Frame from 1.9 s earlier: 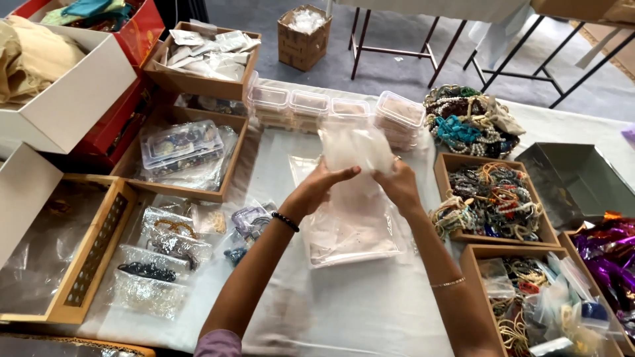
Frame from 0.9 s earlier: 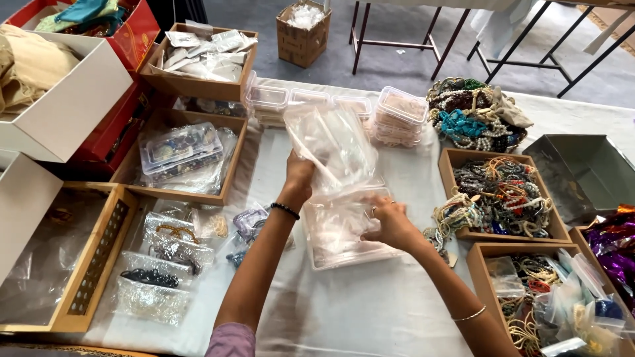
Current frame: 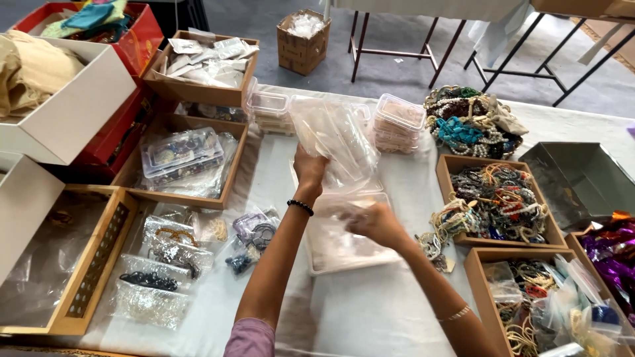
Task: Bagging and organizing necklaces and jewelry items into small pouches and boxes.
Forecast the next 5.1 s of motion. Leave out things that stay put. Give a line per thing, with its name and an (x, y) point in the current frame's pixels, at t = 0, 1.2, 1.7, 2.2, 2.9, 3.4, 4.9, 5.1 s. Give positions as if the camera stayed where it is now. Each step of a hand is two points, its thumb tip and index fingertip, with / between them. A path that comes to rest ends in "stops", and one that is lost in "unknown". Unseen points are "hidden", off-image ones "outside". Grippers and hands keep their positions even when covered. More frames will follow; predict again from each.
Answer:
bunch of small clear plastic pouches: (335, 144) (330, 173) (332, 168) (296, 142) (280, 141) (272, 138) (299, 141) (284, 112)
small clear lidded box of jewelry: (183, 154) (183, 154) (183, 154) (183, 154) (183, 154) (183, 154) (192, 151) (205, 152)
left hand: (329, 155)/(314, 138) (324, 189)/(323, 172) (333, 186)/(326, 169) (301, 157)/(275, 139) (284, 160)/(257, 143) (280, 160)/(248, 141) (224, 171)/(216, 130) (204, 178)/(197, 128)
right hand: (346, 229)/(344, 219) (341, 184)/(329, 174) (339, 199)/(321, 166) (360, 210)/(359, 207) (347, 219)/(348, 200) (340, 215)/(338, 210) (325, 142)/(315, 138) (312, 123)/(307, 115)

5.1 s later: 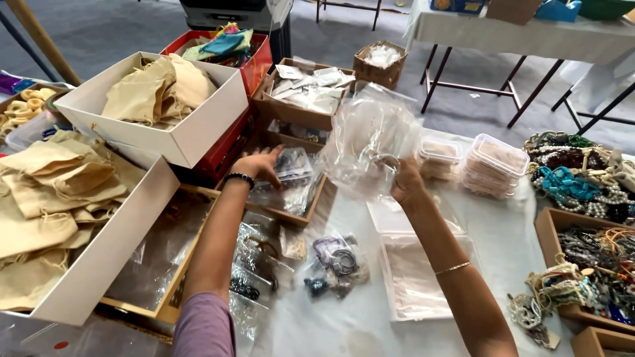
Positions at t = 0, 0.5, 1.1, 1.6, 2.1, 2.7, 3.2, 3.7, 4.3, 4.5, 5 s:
bunch of small clear plastic pouches: (369, 139) (346, 91) (270, 182) stops
large translucent hinged plastic box: (425, 273) (425, 273) (425, 273) (425, 273) (425, 273) (440, 271) (437, 272) (432, 263) stops
small clear lidded box of jewelry: (288, 167) (268, 91) (283, 157) (292, 161) (273, 163) stops
stack of large clear plastic bags: (419, 281) (419, 281) (419, 281) (419, 281) (421, 261) (432, 252) (432, 251) (436, 258) (422, 259) stops
left hand: (281, 190)/(280, 144) (271, 111)/(269, 45) (281, 176)/(283, 142) (292, 188)/(287, 149) (390, 288)/(404, 272) (408, 229)/(406, 226) (406, 228)/(406, 227) (417, 240)/(416, 229) (405, 292)/(422, 263) (405, 296)/(419, 264) (406, 299)/(415, 261)
right hand: (390, 151)/(384, 143) (329, 143)/(338, 119) (253, 210)/(263, 185) (303, 223)/(301, 201) (414, 295)/(412, 271) (443, 317)/(441, 298) (442, 310)/(441, 294) (437, 260)/(449, 212) (428, 256)/(441, 250) (422, 259)/(443, 271) (420, 255)/(447, 259)

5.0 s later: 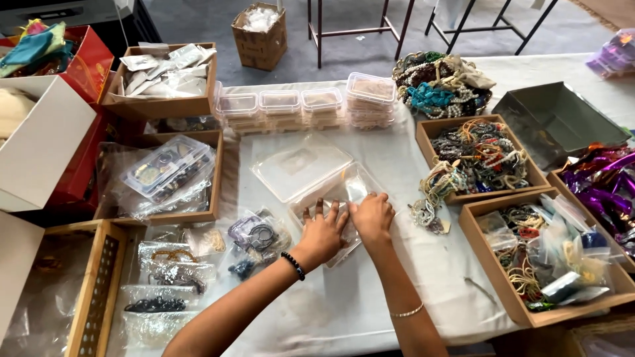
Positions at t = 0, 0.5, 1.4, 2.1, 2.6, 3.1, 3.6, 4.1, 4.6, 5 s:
large translucent hinged plastic box: (332, 203) (332, 203) (332, 203) (332, 203) (332, 203) (332, 203) (332, 203) (337, 205) (340, 216) (331, 220)
stack of large clear plastic bags: (342, 208) (344, 207) (365, 180) (350, 194) (338, 190) (340, 218) (340, 224) (344, 218) hidden hidden
left hand: (347, 246)/(346, 210) (345, 248)/(335, 208) (321, 192)/(325, 180) (320, 187)/(308, 177) (315, 212)/(316, 176) (316, 217)/(324, 207) (329, 233)/(332, 208) (325, 245)/(329, 204) (271, 177)/(288, 183) (323, 270)/(328, 213)
right hand: (349, 203)/(373, 197) (349, 203)/(370, 202) (384, 170)/(395, 138) (332, 224)/(322, 208) (327, 237)/(322, 220) (368, 210)/(348, 205) (376, 223)/(346, 196) (341, 169)/(348, 148) (368, 143)/(356, 166) (358, 194)/(351, 180)

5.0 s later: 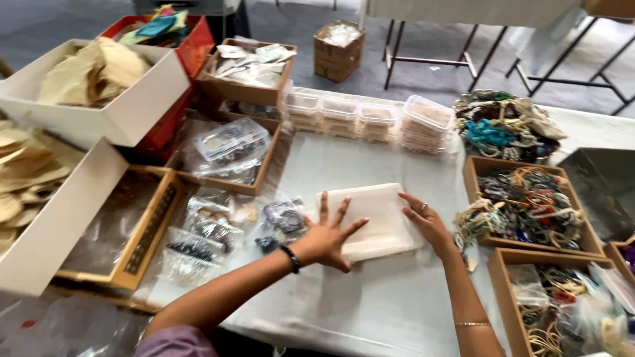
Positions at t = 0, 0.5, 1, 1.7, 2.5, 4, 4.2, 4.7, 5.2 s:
bunch of small clear plastic pouches: (223, 164) (223, 164) (223, 164) (223, 164) (223, 164) (223, 164) (223, 164) (230, 138) (232, 141)
large translucent hinged plastic box: (367, 223) (365, 215) (257, 35) (248, 50) stops
small clear lidded box of jewelry: (231, 141) (231, 141) (231, 141) (231, 141) (231, 141) (355, 188) (377, 182) stops
white bead necklace: hidden hidden (367, 221) (366, 212) (342, 191) (371, 220) stops
left hand: (346, 273)/(365, 221) (328, 210)/(329, 214) (245, 49)/(241, 62) (356, 213)/(355, 204) (329, 188)/(343, 182) (348, 211)/(351, 190) (280, 162)/(268, 140) (248, 181)/(257, 147) (236, 161)/(256, 158)
right hand: (400, 212)/(396, 196) (428, 202)/(407, 197) (431, 215)/(420, 214) (375, 221)/(377, 203) (353, 189)/(359, 177) (403, 190)/(395, 174) (405, 194)/(415, 180) (407, 196)/(423, 181) (407, 196)/(422, 182)

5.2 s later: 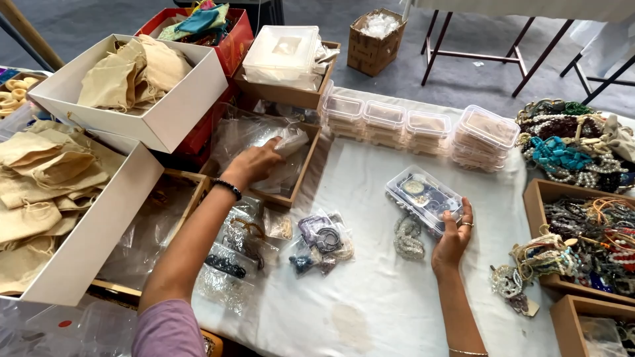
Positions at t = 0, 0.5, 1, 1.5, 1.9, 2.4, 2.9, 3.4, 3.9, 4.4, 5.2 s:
bunch of small clear plastic pouches: (263, 147) (264, 137) (266, 81) (274, 145) (272, 146) (244, 159) stops
small clear lidded box of jewelry: (424, 200) (426, 200) (426, 202) (429, 199) (426, 199) (284, 119) (276, 136) (255, 135) stops
white bead necklace: (409, 239) (409, 239) (409, 239) (409, 239) (409, 239) (409, 239) (409, 239) (409, 239) (409, 239) (409, 239) (442, 235)
single small clear zip pouch: hidden hidden hidden hidden hidden hidden hidden (241, 132) (283, 207) (387, 190) (375, 196)
left hand: (265, 166)/(286, 164) (254, 129)/(280, 99) (240, 103)/(196, 77) (256, 157)/(236, 120) (291, 162)/(274, 146) (295, 163)/(275, 149) (254, 152)/(258, 157) (217, 127)/(224, 121) (295, 187)/(314, 178) (397, 245)/(396, 199) (380, 221)/(379, 219)
right hand: (447, 213)/(464, 197) (446, 213)/(462, 197) (444, 213)/(461, 197) (447, 208)/(468, 195) (446, 209)/(472, 196) (305, 125)/(326, 109) (265, 158)/(287, 131) (282, 179)/(285, 139) (312, 199)/(310, 173) (407, 216)/(404, 216) (424, 228)/(431, 219)

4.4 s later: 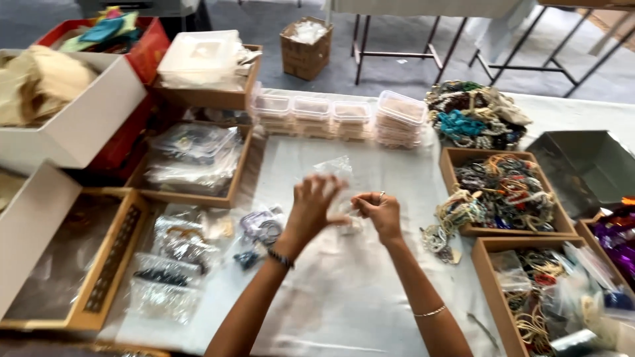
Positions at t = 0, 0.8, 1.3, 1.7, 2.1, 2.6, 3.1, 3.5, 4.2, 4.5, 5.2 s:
white bead necklace: (349, 218) (387, 207) (401, 200) (385, 201) (358, 205) (366, 173) (369, 184) (368, 196) (358, 199) (362, 202) (372, 203)
single small clear zip pouch: (334, 174) (326, 184) (329, 185) (330, 197) (329, 192) (357, 175) (368, 177) (365, 185) (360, 197) (361, 197) (369, 198)
left hand: (350, 223)/(343, 180) (334, 206)/(333, 205) (340, 219)/(346, 204) (342, 211)/(347, 199) (349, 195)/(351, 196) (353, 162)/(353, 169) (364, 158)/(372, 150) (363, 220)/(367, 196) (355, 205)/(358, 197) (341, 190)/(350, 175) (357, 190)/(353, 186)
right hand: (357, 198)/(355, 198) (374, 206)/(379, 198) (417, 187)/(388, 182) (395, 184)/(364, 189) (359, 201)/(356, 198) (370, 185)/(356, 161) (381, 201)/(378, 185) (361, 177)/(347, 159) (388, 203)/(386, 196) (381, 194)/(378, 190) (370, 211)/(368, 195)

